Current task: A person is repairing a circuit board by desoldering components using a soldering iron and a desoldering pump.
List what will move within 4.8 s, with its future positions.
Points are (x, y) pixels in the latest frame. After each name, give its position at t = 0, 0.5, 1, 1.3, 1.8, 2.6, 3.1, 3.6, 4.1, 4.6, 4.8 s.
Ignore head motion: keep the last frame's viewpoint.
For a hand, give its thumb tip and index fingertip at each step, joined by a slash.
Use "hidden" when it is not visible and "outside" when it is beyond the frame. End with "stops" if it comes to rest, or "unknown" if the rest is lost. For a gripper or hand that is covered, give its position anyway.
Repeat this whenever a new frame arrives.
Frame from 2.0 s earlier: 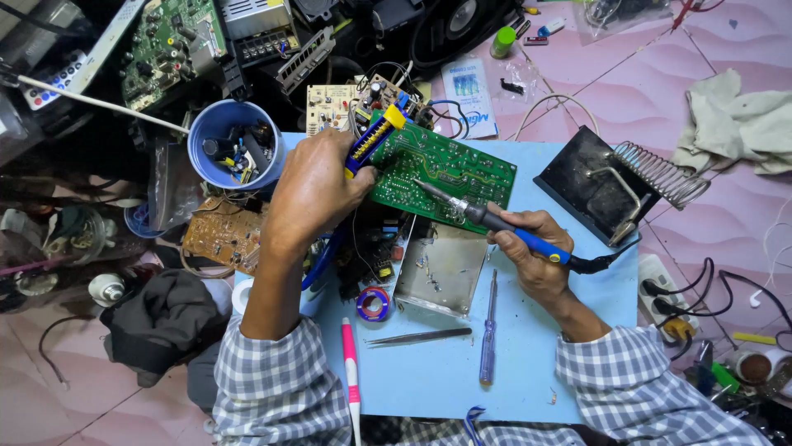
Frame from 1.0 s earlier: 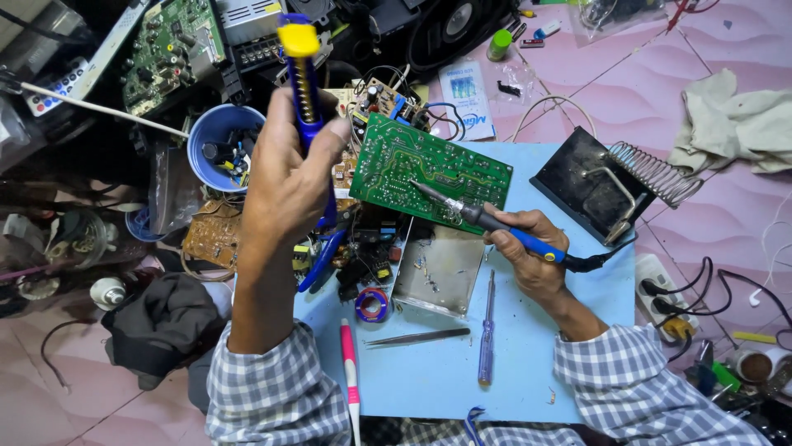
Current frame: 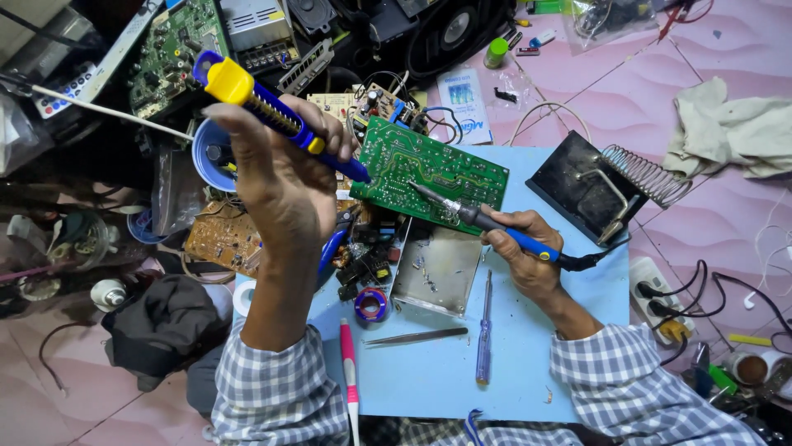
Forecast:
blue and yellow desoldering pump: (297, 133) (282, 126) (337, 136) (346, 142) (385, 163) (231, 133) (336, 127) (330, 129) (307, 128) (326, 129) (321, 126)
left hand: (222, 126)/(313, 134) (295, 115)/(304, 107) (373, 130)/(357, 127) (382, 139)/(367, 137) (422, 161)/(413, 159) (184, 121)/(245, 129) (376, 128)/(355, 115) (362, 131)/(347, 114) (345, 118)/(329, 113) (360, 118)/(342, 117) (355, 116)/(337, 114)

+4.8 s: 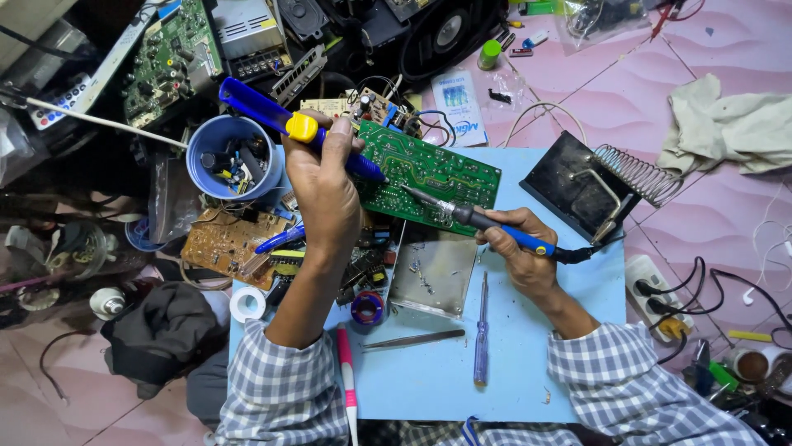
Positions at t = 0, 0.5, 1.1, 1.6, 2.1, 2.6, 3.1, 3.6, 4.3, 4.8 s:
blue and black soldering iron: (480, 222) (478, 220) (479, 221) (478, 221) (478, 221) (481, 221) (480, 225) (478, 224) (471, 230) (466, 240)
blue and yellow desoldering pump: (309, 133) (336, 144) (349, 149) (354, 149) (328, 140) (216, 135) (335, 135) (347, 143) stops
left hand: (343, 122)/(325, 120) (372, 135)/(356, 134) (386, 142)/(372, 143) (391, 144)/(377, 144) (368, 134)/(355, 134) (249, 125)/(255, 116) (366, 149)/(336, 133) (371, 163)/(350, 149) stops
right hand: (488, 229)/(487, 211) (488, 229)/(488, 212) (485, 228)/(486, 210) (485, 228)/(486, 209) (484, 229)/(486, 212) (488, 228)/(488, 211) (487, 233)/(487, 215) (480, 234)/(482, 217) (475, 242)/(475, 227) (468, 259)/(467, 246)

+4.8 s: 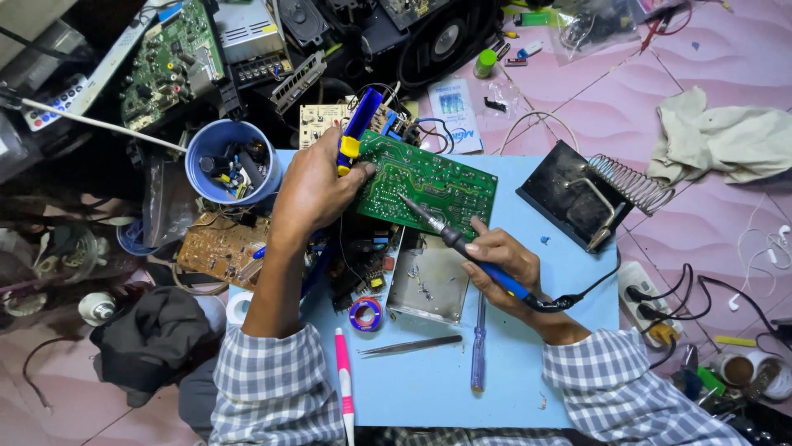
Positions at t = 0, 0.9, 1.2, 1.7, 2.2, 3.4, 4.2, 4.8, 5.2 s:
blue and black soldering iron: (465, 247) (464, 246) (467, 248) (471, 239) (475, 227) (477, 230) (488, 225) (501, 219) (547, 217)
blue and yellow desoldering pump: (349, 149) (350, 149) (349, 150) (337, 139) (305, 131) (361, 156) (335, 154) (346, 152) (319, 155)
left hand: (369, 168)/(350, 155) (368, 168)/(351, 155) (367, 169)/(350, 155) (365, 162)/(340, 143) (328, 114)/(313, 108) (395, 155)/(383, 155) (363, 171)/(338, 165) (366, 171)/(359, 163) (359, 167)/(358, 159)
right hand: (467, 264)/(466, 252) (466, 265)/(463, 251) (469, 264)/(468, 251) (476, 255)/(477, 239) (485, 237)/(483, 218) (483, 237)/(483, 219) (500, 235)/(501, 218) (510, 234)/(514, 215) (543, 259)/(552, 224)

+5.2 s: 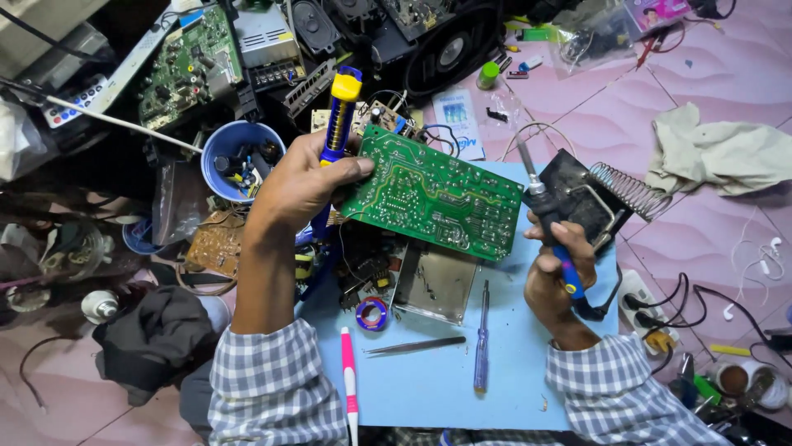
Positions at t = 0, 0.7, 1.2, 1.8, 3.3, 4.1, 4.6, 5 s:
green circuit board: (432, 193) (448, 205) (454, 210) (451, 210) (449, 207) stops
blue and black soldering iron: (549, 219) (567, 216) (576, 224) (572, 223) (523, 261) (523, 261) (519, 257) (517, 255)
blue and yellow desoldering pump: (332, 155) (328, 165) (334, 165) (328, 169) (338, 172) stops
left hand: (370, 167)/(369, 160) (365, 172)/(367, 162) (370, 173)/(371, 167) (366, 171)/(368, 161) (379, 181)/(370, 169) stops
right hand: (546, 260)/(554, 226) (568, 262)/(580, 227) (564, 251)/(589, 227) (557, 254)/(584, 229) (546, 283)/(549, 261) (548, 280)/(546, 259) (540, 274)/(543, 257) (537, 271)/(541, 254)

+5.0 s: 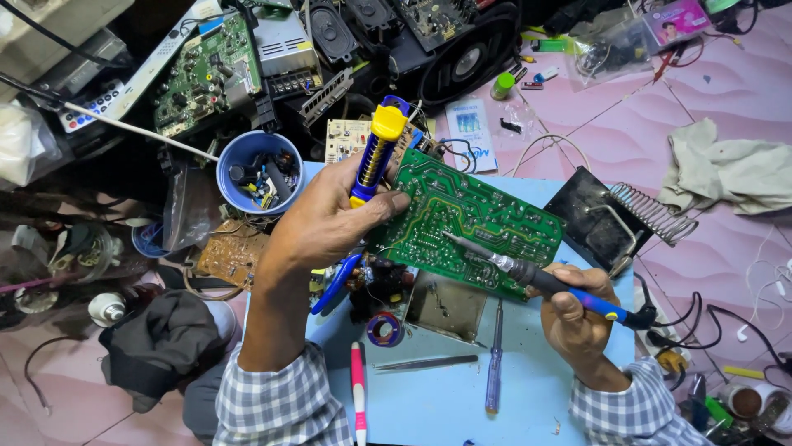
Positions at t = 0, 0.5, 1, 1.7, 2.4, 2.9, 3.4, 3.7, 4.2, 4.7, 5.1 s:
green circuit board: (467, 227) (466, 226) (476, 233) (483, 223) (483, 222) (485, 227) (478, 223) (476, 224) (475, 228) stops
blue and black soldering iron: (538, 278) (539, 276) (548, 281) (561, 265) (551, 291) (551, 298) (549, 283) stops
blue and yellow desoldering pump: (363, 192) (363, 195) (368, 189) (373, 179) (354, 185) (357, 189) (358, 189) (357, 188) (360, 185) stops
left hand: (403, 199)/(389, 192) (405, 201)/(382, 199) (412, 197)/(405, 184) (420, 184)/(418, 174) (405, 186)/(404, 163) (407, 190)/(410, 166) (409, 190)/(410, 166) (409, 189)/(409, 165) (409, 191)/(406, 172) (410, 192)/(402, 176) (411, 190)/(402, 179)
right hand: (559, 296)/(563, 278) (558, 293)/(561, 272) (570, 297)/(573, 280) (583, 282)/(586, 264) (562, 312)/(577, 298) (564, 317)/(579, 304) (568, 304)/(578, 289) stops

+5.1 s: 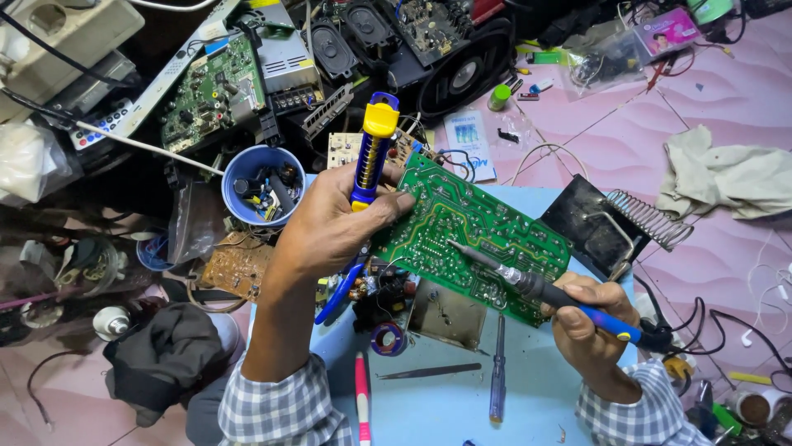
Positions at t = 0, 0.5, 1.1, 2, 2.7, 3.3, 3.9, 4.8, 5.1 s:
green circuit board: (474, 240) (471, 237) (450, 221) stops
blue and black soldering iron: (547, 292) (536, 294) (496, 262) stops
blue and yellow desoldering pump: (364, 195) (362, 192) (372, 180) (364, 156) (259, 148) (365, 153) (373, 153) (383, 152) (324, 147)
left hand: (411, 200)/(402, 189) (406, 197)/(398, 188) (394, 189)/(386, 183) (392, 147)/(378, 141) (267, 142)/(261, 139) (390, 144)/(379, 140) (401, 149)/(388, 145) (409, 150)/(399, 140) (364, 130)/(345, 126)
right hand: (565, 311)/(573, 296) (547, 312)/(559, 298) (507, 274)/(513, 263) (503, 268)/(511, 254) (507, 273)/(510, 259) (503, 266)/(511, 253) (504, 266)/(511, 252) (504, 266)/(513, 252) (510, 265)/(514, 252)

